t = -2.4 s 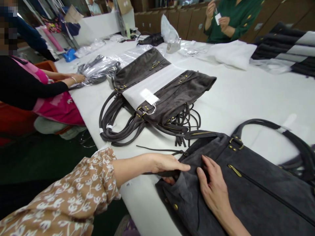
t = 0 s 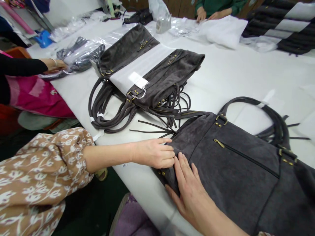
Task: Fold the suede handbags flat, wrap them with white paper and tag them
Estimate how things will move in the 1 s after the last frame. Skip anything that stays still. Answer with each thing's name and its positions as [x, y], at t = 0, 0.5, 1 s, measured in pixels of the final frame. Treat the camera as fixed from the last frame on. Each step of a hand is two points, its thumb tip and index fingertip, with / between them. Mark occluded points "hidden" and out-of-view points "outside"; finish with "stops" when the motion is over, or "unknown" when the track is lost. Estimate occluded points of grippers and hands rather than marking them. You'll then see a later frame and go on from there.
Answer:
dark gray suede handbag: [239, 172] [229, 169] [226, 164]
left hand: [169, 162]/[168, 161] [157, 162]/[162, 165] [165, 162]/[156, 155]
right hand: [172, 184]/[174, 158] [164, 179]/[162, 161] [162, 180]/[161, 162]

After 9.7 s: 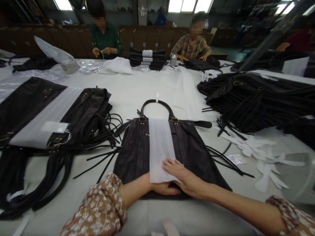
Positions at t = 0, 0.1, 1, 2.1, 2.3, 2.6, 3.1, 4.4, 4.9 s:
white wrapping paper strip: [161, 151] [163, 153] [166, 156] [162, 159] [162, 154] [161, 159] [162, 173] [166, 182] [168, 181]
left hand: [181, 190]/[180, 180] [181, 181]/[176, 180] [181, 210]/[188, 185] [168, 203]/[173, 182] [163, 201]/[170, 183] [161, 201]/[168, 183] [162, 202]/[167, 185] [166, 197]/[173, 185] [165, 200]/[173, 186]
right hand: [173, 180]/[162, 168] [174, 183]/[163, 171] [181, 194]/[173, 189] [150, 128]/[153, 120] [150, 129]/[153, 121] [164, 194]/[160, 172] outside/[171, 232] [181, 227]/[171, 218] [182, 205]/[175, 200]

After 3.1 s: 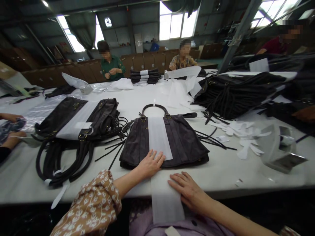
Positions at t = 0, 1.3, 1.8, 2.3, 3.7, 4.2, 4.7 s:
white wrapping paper strip: [160, 147] [163, 153] [164, 152] [163, 143] [160, 143] [162, 136] [160, 134]
left hand: [162, 167]/[165, 156] [164, 165]/[169, 156] [164, 166]/[169, 157] [165, 172]/[166, 163] [160, 151]/[156, 153] [157, 145]/[153, 141] [179, 162]/[165, 140]
right hand: [182, 195]/[169, 184] [176, 178]/[169, 175] [175, 164]/[170, 164] unknown

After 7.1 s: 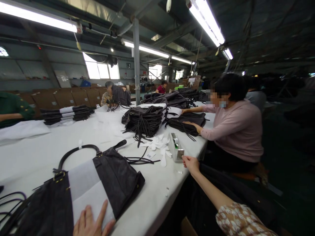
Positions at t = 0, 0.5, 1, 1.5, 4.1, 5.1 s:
piece of clear tape: [182, 156] [153, 177] [82, 188] [67, 191] [78, 195] [78, 195]
piece of clear tape: hidden hidden hidden hidden [177, 166] [83, 183]
left hand: [109, 221]/[103, 202] [108, 218]/[103, 200] [110, 211]/[102, 194] [110, 212]/[101, 193] [108, 224]/[104, 203] [111, 211]/[102, 193]
right hand: [182, 156]/[182, 160] [152, 175]/[152, 176] [85, 188]/[86, 192] [78, 192]/[73, 188] [176, 164]/[177, 167] [93, 178]/[85, 181]

